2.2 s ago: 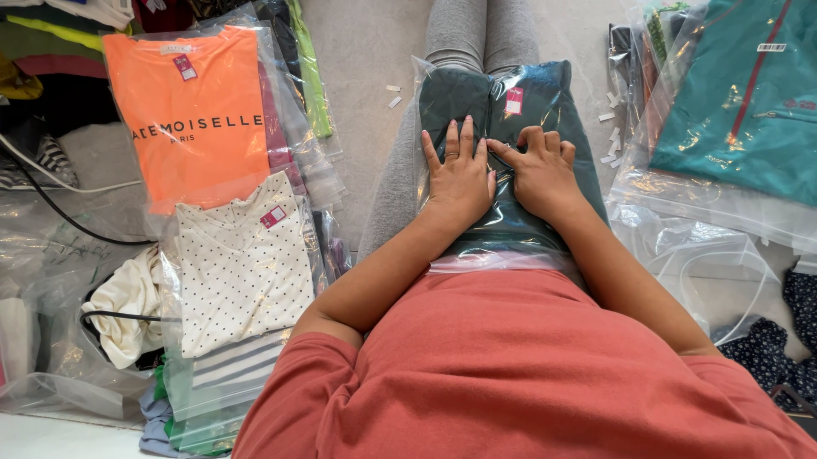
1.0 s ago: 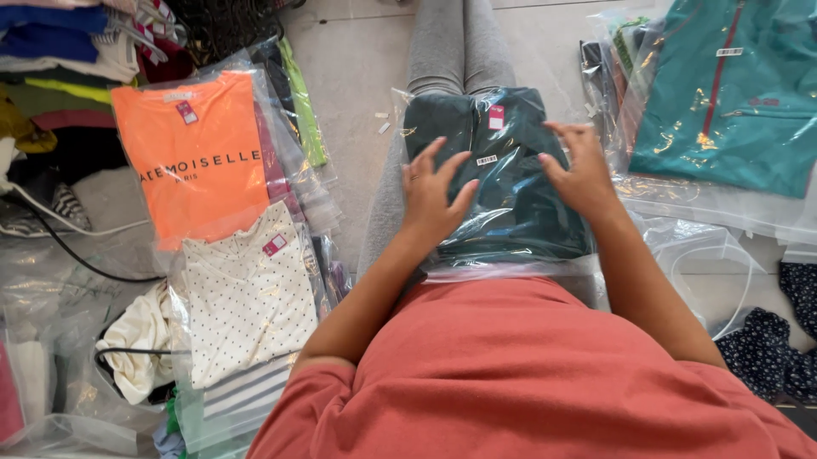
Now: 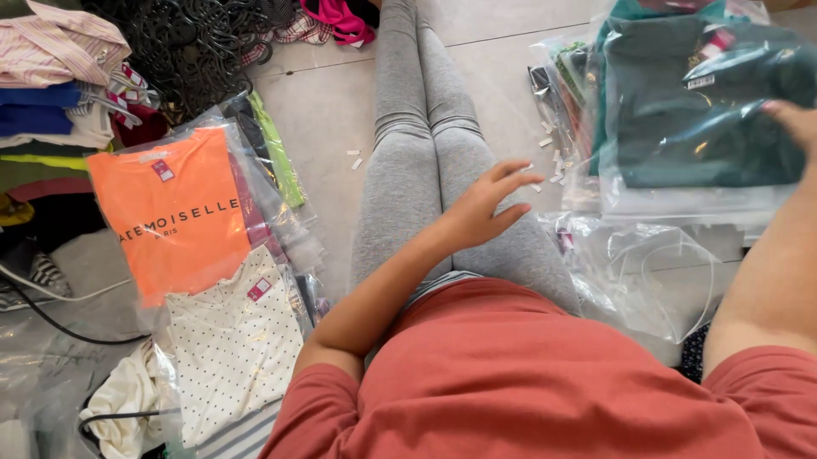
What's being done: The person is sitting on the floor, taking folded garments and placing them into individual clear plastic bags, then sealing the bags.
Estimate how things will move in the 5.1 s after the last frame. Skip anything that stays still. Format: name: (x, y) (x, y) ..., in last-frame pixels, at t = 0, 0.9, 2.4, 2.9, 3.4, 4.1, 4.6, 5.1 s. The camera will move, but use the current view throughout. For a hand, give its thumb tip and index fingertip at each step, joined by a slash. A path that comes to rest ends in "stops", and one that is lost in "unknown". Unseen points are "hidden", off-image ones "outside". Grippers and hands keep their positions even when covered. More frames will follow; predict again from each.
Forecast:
bagged dark green garment: (705, 108) (643, 155) stops
bagged white polka-dot top: (236, 351) (236, 351) (233, 340) (343, 211) (460, 153) (428, 200) (425, 207) (448, 156)
bagged pink garment marked 43: hidden hidden (549, 46) (549, 46) (549, 46) (549, 46) (518, 34) (404, 158)
left hand: (523, 209)/(540, 179) (404, 232)/(395, 210) (260, 256)/(247, 257) (351, 117)/(333, 86) (514, 61)/(498, 14) (446, 252)/(433, 217) (443, 258)/(428, 221) (388, 243)/(386, 226)
right hand: (762, 100)/(773, 83) (472, 258)/(454, 208) (465, 256)/(459, 226) (423, 233)/(415, 150) (504, 161)/(503, 145) (520, 128)/(521, 112) (496, 77)/(507, 47) (532, 192)/(519, 100)

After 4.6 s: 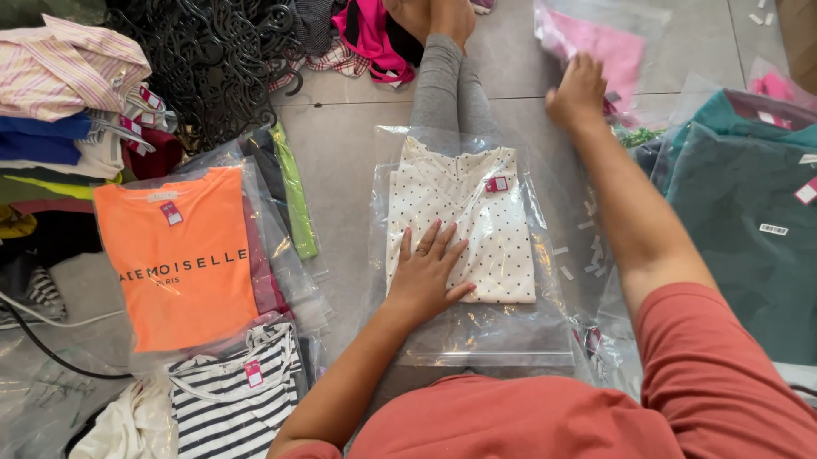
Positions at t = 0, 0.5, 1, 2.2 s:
bagged white polka-dot top: (463, 229) (495, 180) stops
bagged pink garment marked 43: (597, 54) (469, 203) (288, 191) (281, 235)
left hand: (473, 286)/(462, 243) (419, 264)/(417, 242) (283, 276)/(304, 276) outside
right hand: (556, 92)/(575, 61) (624, 276)/(633, 169) (513, 370)/(472, 321) (681, 365)/(681, 354)

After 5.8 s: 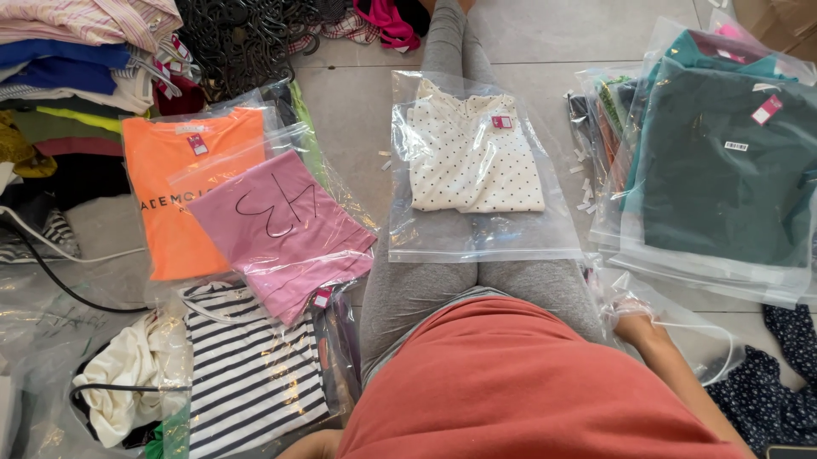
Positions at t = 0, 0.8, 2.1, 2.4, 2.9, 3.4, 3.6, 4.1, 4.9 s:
bagged white polka-dot top: (472, 159) (469, 168) (479, 219) stops
small barcode sticker: hidden (566, 233) (485, 205) (489, 200) (494, 201) (497, 195) (465, 183) (476, 200) (479, 202)
left hand: outside (432, 282)/(442, 232) (457, 187)/(469, 185) (483, 200)/(487, 192) (485, 200)/(487, 196) (483, 194)/(485, 190) (455, 190)/(457, 184) (466, 202)/(466, 196) (468, 202)/(470, 197)
right hand: (608, 322)/(618, 317) (575, 248)/(577, 247) (491, 209)/(488, 213) (495, 207)/(491, 209) (500, 205)/(496, 206) (511, 204)/(504, 192) (493, 190)/(489, 183) (485, 202)/(481, 192) (482, 209)/(480, 198)

